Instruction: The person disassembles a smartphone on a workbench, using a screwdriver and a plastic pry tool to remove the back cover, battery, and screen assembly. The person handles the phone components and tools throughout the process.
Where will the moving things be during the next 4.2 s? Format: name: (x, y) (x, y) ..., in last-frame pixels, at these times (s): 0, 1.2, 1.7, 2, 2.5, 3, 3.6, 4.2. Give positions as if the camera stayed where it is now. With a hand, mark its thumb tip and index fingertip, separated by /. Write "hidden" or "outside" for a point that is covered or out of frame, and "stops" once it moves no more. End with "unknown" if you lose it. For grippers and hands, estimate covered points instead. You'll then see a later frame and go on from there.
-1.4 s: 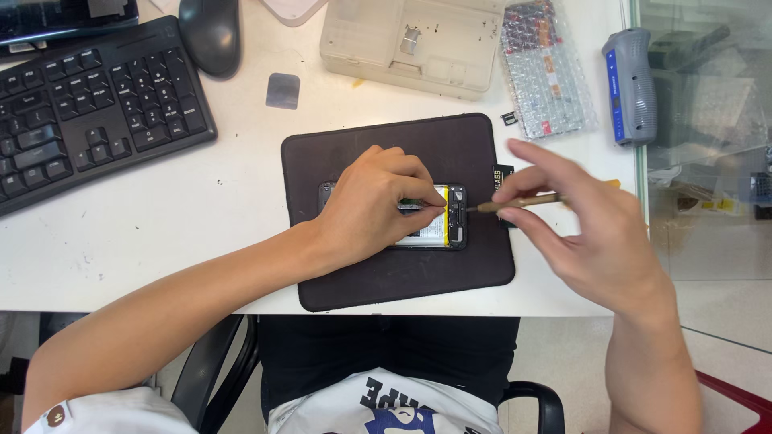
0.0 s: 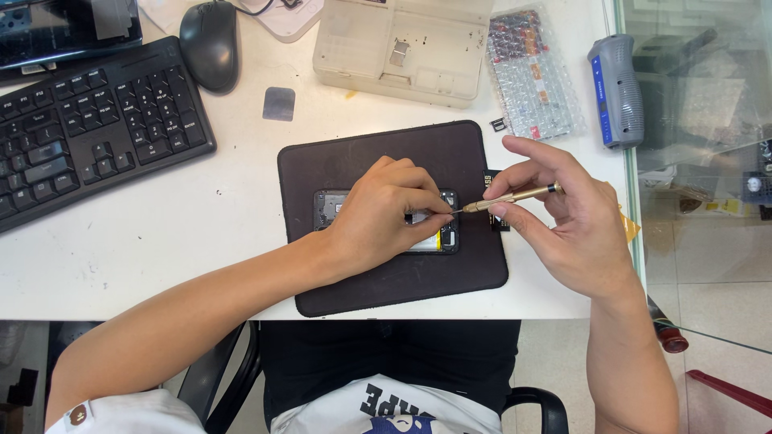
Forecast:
gold precision screwdriver: (509, 198) (471, 178) (476, 178) (490, 174) (504, 169) (558, 149) (542, 155) (490, 176)
left hand: (447, 224)/(448, 214) (425, 214)/(421, 206) (424, 214)/(423, 206) (426, 206)/(425, 198) (443, 201)/(442, 193) (459, 62)/(455, 60) (454, 60)/(471, 42) (400, 266)/(423, 167)
right hand: (493, 209)/(504, 143) (452, 191)/(445, 138) (466, 192)/(452, 113) (468, 192)/(472, 110) (483, 183)/(504, 95) (532, 150)/(586, 78) (520, 158)/(565, 81) (468, 183)/(470, 120)

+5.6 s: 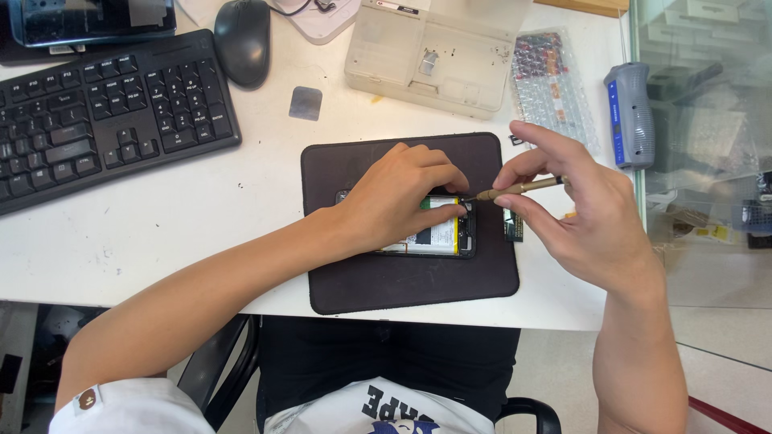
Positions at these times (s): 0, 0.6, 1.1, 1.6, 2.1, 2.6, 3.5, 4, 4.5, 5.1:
black smartphone with exposed battery: (411, 225) (412, 225) (412, 225) (412, 225) (412, 225) (407, 231) (390, 220) (353, 214) (321, 232) (414, 253)
gold precision screwdriver: (519, 188) (583, 174) (611, 160) (608, 161) (615, 161) (546, 179) hidden hidden hidden (539, 184)
metal SIM ejector pin: hidden hidden hidden hidden hidden hidden hidden hidden outside (496, 251)
left hand: (461, 215)/(460, 192) (455, 200)/(455, 196) (492, 49)/(487, 43) (507, 36)/(509, 25) (504, 48)/(519, 32) (385, 271)/(391, 208) (342, 264)/(336, 221) (322, 264)/(317, 230) (325, 245)/(315, 225) (456, 276)/(432, 265)
right hand: (497, 199)/(513, 125) (547, 178)/(606, 103) (576, 156)/(657, 92) (580, 155)/(651, 85) (590, 157)/(657, 92) (533, 208)/(533, 189) outside outside (376, 2)/outside (518, 247)/(514, 234)

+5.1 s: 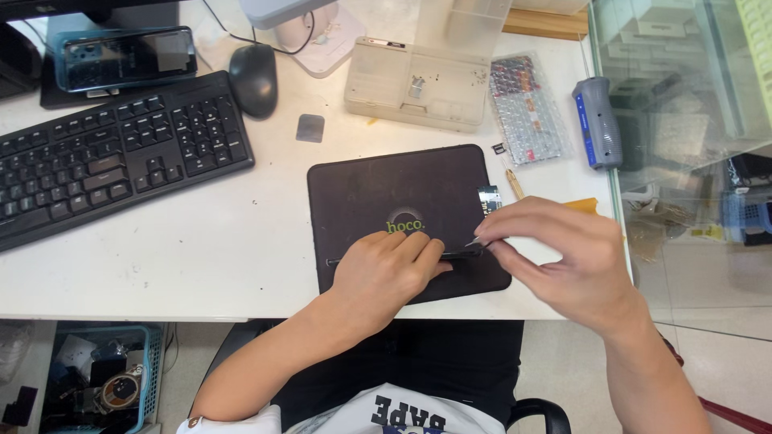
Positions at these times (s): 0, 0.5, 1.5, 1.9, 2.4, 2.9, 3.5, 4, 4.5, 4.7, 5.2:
black smartphone with exposed battery: (408, 257) (403, 254) (403, 256) (407, 259) (401, 257) (430, 255) (431, 255) (430, 252) (431, 251) (432, 253) (427, 259)
metal SIM ejector pin: (474, 242) (480, 240) (492, 236) (471, 234) stops
left hand: (445, 275)/(423, 265) (443, 269)/(422, 260) (442, 273)/(421, 260) (421, 283)/(409, 263) (423, 275)/(405, 266) (424, 271)/(399, 265) (425, 271)/(400, 263) (426, 270)/(401, 263) (425, 270)/(400, 261) (425, 270)/(400, 263) (418, 280)/(400, 270)
right hand: (493, 240)/(488, 227) (466, 254)/(458, 236) (506, 233)/(498, 218) (478, 279)/(465, 254) (484, 280)/(467, 263) (478, 269)/(461, 251) (483, 267)/(460, 251) (479, 261)/(450, 243) (462, 257)/(460, 249) (477, 255)/(458, 245) (449, 100)/(452, 95)

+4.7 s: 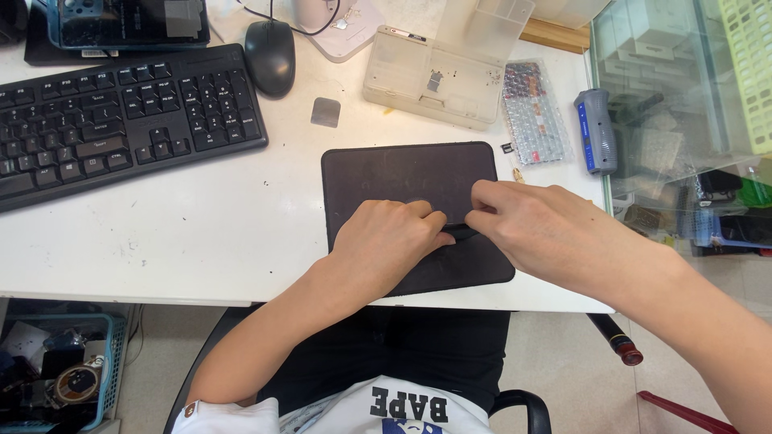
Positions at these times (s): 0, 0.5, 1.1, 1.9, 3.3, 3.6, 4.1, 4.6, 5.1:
black smartphone with exposed battery: (455, 229) (451, 233) (432, 215) (420, 245) (422, 230) (420, 235) (419, 210) stops
thin gray pry card: (326, 112) (326, 112) (326, 112) (326, 112) (326, 112) (323, 112) (368, 99) (478, 236) (472, 231)
small black packet with gold lettering: (503, 188) (503, 188) (503, 188) (507, 190) hidden hidden (507, 210) stops
left hand: (447, 245)/(422, 238) (443, 253)/(426, 243) (416, 233)/(427, 188) (404, 280)/(414, 234) (386, 253)/(414, 222) (388, 252)/(408, 224) (400, 230)/(422, 192) (430, 224)/(428, 191) (432, 223)/(428, 194)
right hand: (504, 230)/(485, 220) (476, 83)/(478, 79) (489, 87)/(495, 70) (498, 221)/(502, 194) (483, 183)/(478, 162) (328, 127)/(329, 92) (367, 104)/(374, 88) (473, 228)/(490, 223) (469, 230)/(477, 221)

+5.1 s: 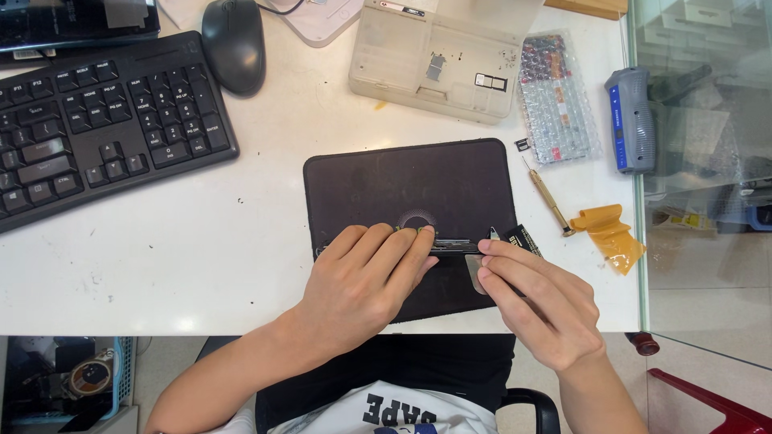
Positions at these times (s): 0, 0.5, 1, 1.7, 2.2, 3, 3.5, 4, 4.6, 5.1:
black smartphone with exposed battery: (416, 247) (413, 247) (409, 249) (410, 250) (407, 251) (450, 256) (452, 255) (443, 258) (414, 264) (405, 264)
thin gray pry card: (476, 271) (474, 270) (471, 265) (457, 275) (451, 276) (451, 279) (449, 278) (449, 281) (441, 289) (442, 291)
left hand: (429, 263)/(423, 230) (428, 263)/(422, 233) (427, 263)/(421, 232) (425, 265)/(421, 233) (423, 265)/(422, 228) (396, 264)/(409, 252) (406, 260)/(404, 253) (388, 273)/(399, 257) (348, 278)/(385, 258) (331, 272)/(331, 274)
right hand: (472, 271)/(482, 266) (468, 267)/(481, 264) (475, 267)/(483, 258) (457, 273)/(461, 265) (451, 265)/(454, 262) (454, 269)/(464, 269) (453, 269)/(460, 269) (449, 270)/(459, 272) (444, 281)/(448, 278) (443, 278)/(449, 276)

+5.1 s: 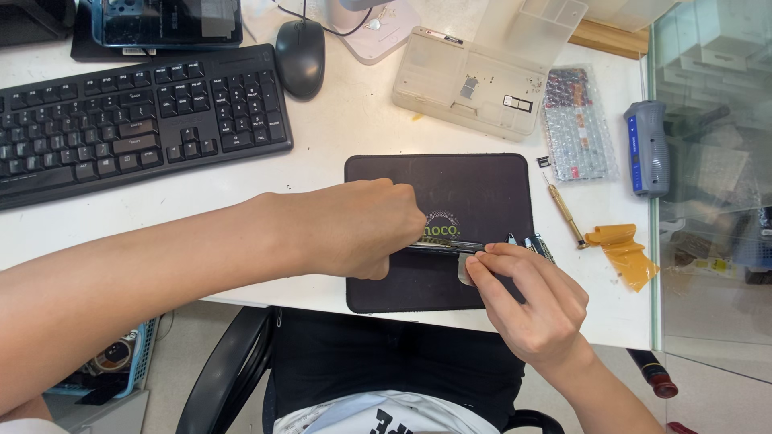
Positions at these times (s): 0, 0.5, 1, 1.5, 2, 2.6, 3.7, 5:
black smartphone with exposed battery: (432, 245) (435, 250) (444, 241) (417, 242) (392, 244) (427, 248) (429, 235) (452, 263)
left hand: (364, 247)/(364, 249) (380, 252)/(382, 248) (386, 251)/(404, 243) (380, 260)/(386, 256) (364, 251)/(370, 231) (403, 226)/(409, 211) (471, 254)/(392, 173) (477, 285)/(439, 211)
right hand: (465, 262)/(472, 257) (509, 252)/(518, 234) (437, 264)/(438, 245) (446, 265)/(436, 259) (438, 271)/(430, 255) (454, 235)/(438, 201) (492, 232)/(479, 204) (495, 287)/(456, 239)

